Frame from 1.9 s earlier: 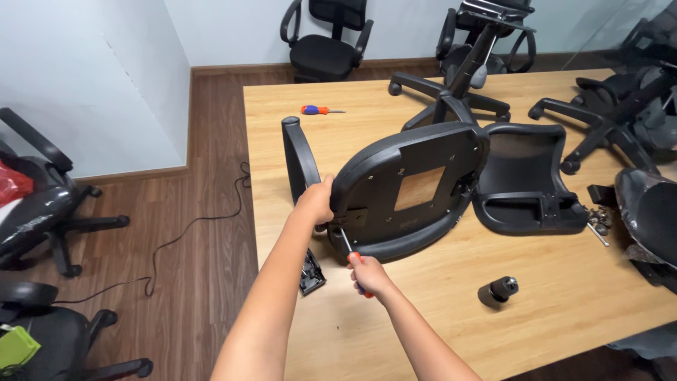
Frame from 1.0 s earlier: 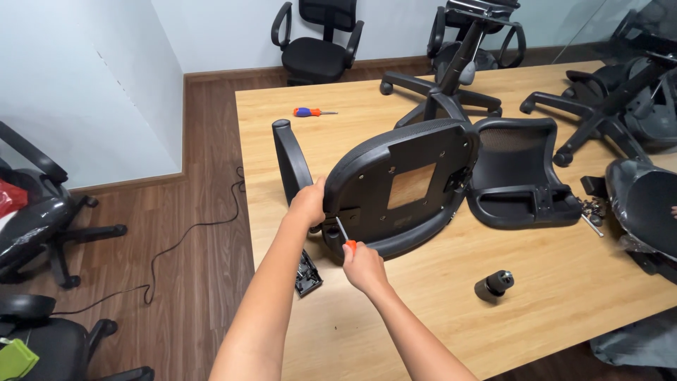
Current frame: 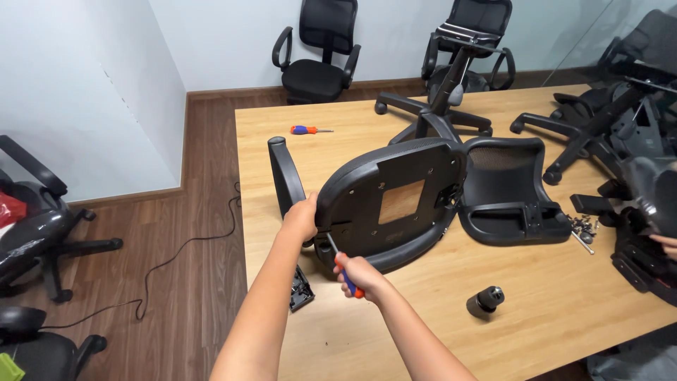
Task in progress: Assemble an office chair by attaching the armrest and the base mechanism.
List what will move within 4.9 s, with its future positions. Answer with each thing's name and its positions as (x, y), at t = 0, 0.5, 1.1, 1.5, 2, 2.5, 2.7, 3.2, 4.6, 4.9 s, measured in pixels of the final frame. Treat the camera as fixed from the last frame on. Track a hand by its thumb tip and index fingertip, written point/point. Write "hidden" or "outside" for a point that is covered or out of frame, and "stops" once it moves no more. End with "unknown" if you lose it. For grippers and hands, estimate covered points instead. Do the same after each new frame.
black chair seat with armrests: (389, 203) (401, 202) (401, 195) (404, 199) (418, 197) (421, 198) (422, 198) (421, 196) (395, 208) (391, 207)
orange and blue screwdriver: (343, 262) (419, 216) (453, 205) (483, 188) (484, 185) (481, 180) (478, 180) (473, 188) (364, 223) (364, 223)
left hand: (309, 227)/(315, 194) (348, 219)/(328, 179) (347, 186)/(328, 168) (350, 192)/(330, 175) (394, 182)/(373, 142) (435, 173)/(429, 135) (434, 173)/(430, 134) (430, 164)/(424, 134) (335, 196)/(358, 161) (332, 197)/(355, 160)
right hand: (338, 253)/(338, 271) (410, 220)/(414, 217) (454, 210)/(451, 200) (483, 192)/(479, 185) (485, 189)/(481, 181) (485, 188)/(485, 173) (481, 187)/(482, 181) (475, 195)/(473, 191) (366, 234)/(371, 218) (360, 229)/(358, 233)

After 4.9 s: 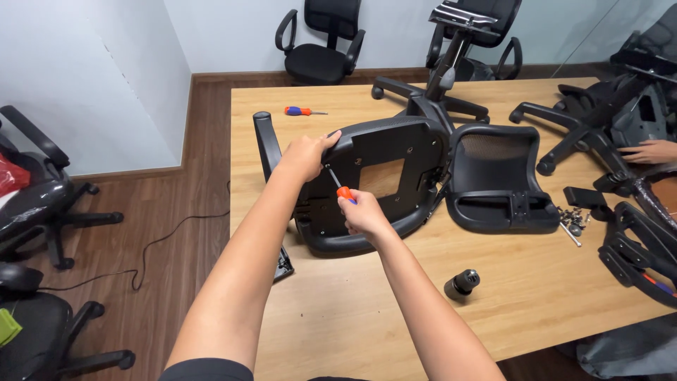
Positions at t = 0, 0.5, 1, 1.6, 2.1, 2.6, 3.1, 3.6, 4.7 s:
black chair seat with armrests: (372, 180) (384, 175) (389, 169) (398, 162) (396, 165) (391, 168) (394, 171) (395, 172) (380, 180)
orange and blue screwdriver: (344, 193) (377, 199) (444, 221) (440, 216) (440, 218) (432, 226) (438, 222) (419, 239) (338, 263)
left hand: (315, 167)/(339, 131) (361, 156)/(371, 122) (425, 139)/(430, 106) (442, 123)/(440, 107) (441, 125)/(439, 110) (440, 127)/(437, 112) (432, 138)/(433, 109) (398, 140)/(394, 110) (339, 163)/(348, 130)
right hand: (339, 198)/(338, 203) (378, 206)/(380, 202) (444, 222)/(443, 222) (440, 219)/(439, 216) (439, 220)/(438, 217) (433, 220)/(426, 228) (435, 223)/(440, 228) (418, 239)/(418, 245) (334, 263)/(341, 267)

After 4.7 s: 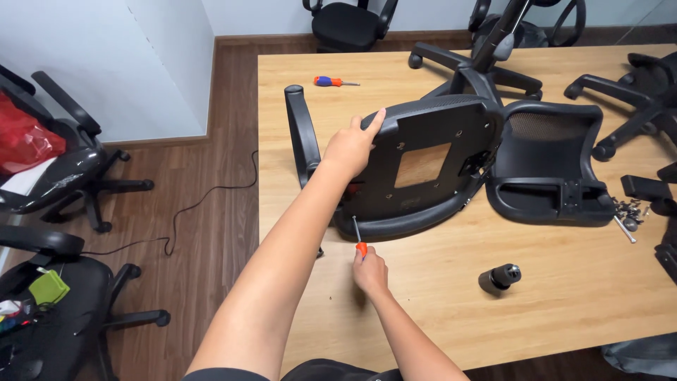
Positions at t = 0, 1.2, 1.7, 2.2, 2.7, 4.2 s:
black chair seat with armrests: (416, 167) (413, 167) (412, 167) (414, 159) (421, 154) (387, 111)
orange and blue screwdriver: (362, 249) (361, 244) (363, 245) (440, 213) (495, 126) (450, 78)
left hand: (371, 146)/(383, 109) (370, 145)/(383, 109) (369, 145)/(382, 109) (385, 165)/(372, 102) (383, 156)/(373, 103) (353, 110)/(335, 61)
right hand: (358, 250)/(364, 253) (356, 247)/(365, 248) (357, 240)/(355, 252) (417, 214)/(431, 217) (470, 140)/(506, 103) (427, 95)/(458, 53)

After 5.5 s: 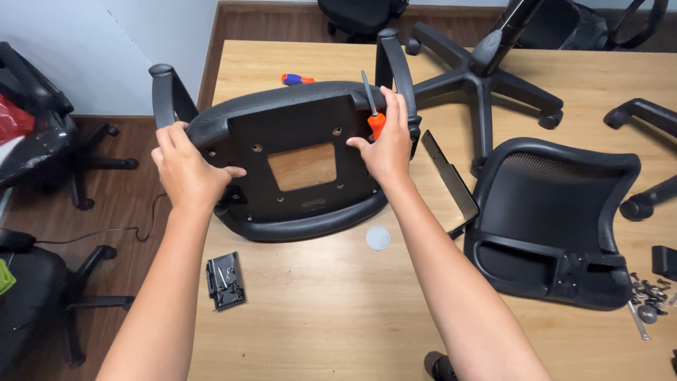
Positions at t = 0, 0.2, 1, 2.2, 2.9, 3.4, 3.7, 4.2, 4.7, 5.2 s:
orange and blue screwdriver: (376, 121) (370, 122) (380, 134) (345, 267) (296, 329) (296, 332) (304, 342) (300, 333) stops
black cordless drill: (439, 366) (439, 366) (439, 366) (439, 366) (439, 366) (439, 366) (439, 366) outside (439, 360) (301, 293)
left hand: (243, 173)/(185, 128) (240, 177)/(181, 134) (234, 168)/(183, 117) (256, 294)/(246, 286) (276, 317)/(277, 320) (286, 317)/(286, 315) (302, 315)/(296, 302) outside/(464, 376) outside/(450, 362) (319, 315)/(299, 298)
right hand: (347, 143)/(384, 88) (344, 143)/(380, 88) (362, 144)/(388, 102) (334, 287)/(339, 272) (277, 347)/(284, 327) (355, 333)/(357, 322) (431, 320)/(431, 308) (455, 321)/(452, 312) (441, 322)/(436, 318) (354, 318)/(348, 311)

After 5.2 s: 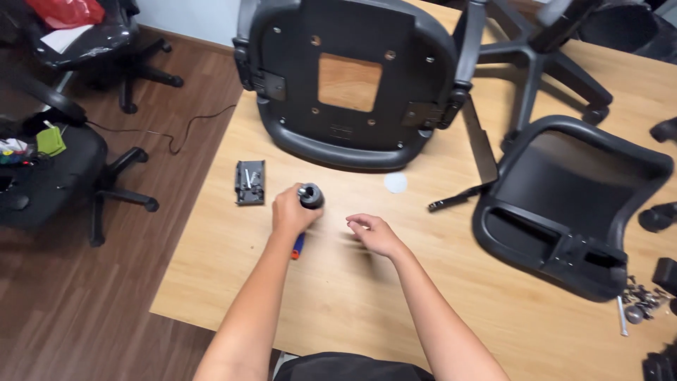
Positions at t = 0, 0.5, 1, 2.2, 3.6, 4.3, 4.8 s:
black cordless drill: (309, 198) (280, 179) stops
black mesh backrest: (566, 206) (566, 206) (566, 206) (583, 246) (568, 233) stops
L-shaped metal bracket: (480, 156) (480, 156) (480, 156) (491, 168) (455, 172) stops
wheeled chair base with seat mechanism: (537, 51) (537, 51) (537, 51) (537, 51) (540, 42) (533, 58) (582, 22)
left hand: (322, 207)/(309, 190) (291, 187)/(274, 174) (298, 208)/(266, 197) (454, 205)/(455, 205) outside outside outside
right hand: (351, 224)/(347, 220) (389, 224)/(389, 217) (469, 221)/(479, 211) (556, 239)/(564, 237) (530, 106)/(551, 104) (516, 113)/(518, 113) (553, 92)/(561, 88)

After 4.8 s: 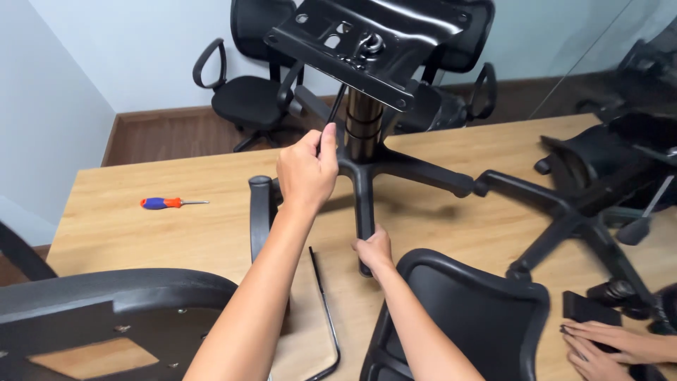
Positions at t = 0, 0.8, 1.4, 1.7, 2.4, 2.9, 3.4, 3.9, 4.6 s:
wheeled chair base with seat mechanism: (363, 148) (395, 155) (397, 209) (411, 244) outside outside outside outside outside
left hand: (332, 124)/(330, 148) (420, 233)/(396, 258) outside unknown
right hand: (354, 242)/(362, 232) (379, 304)/(386, 293) outside outside outside outside outside outside outside

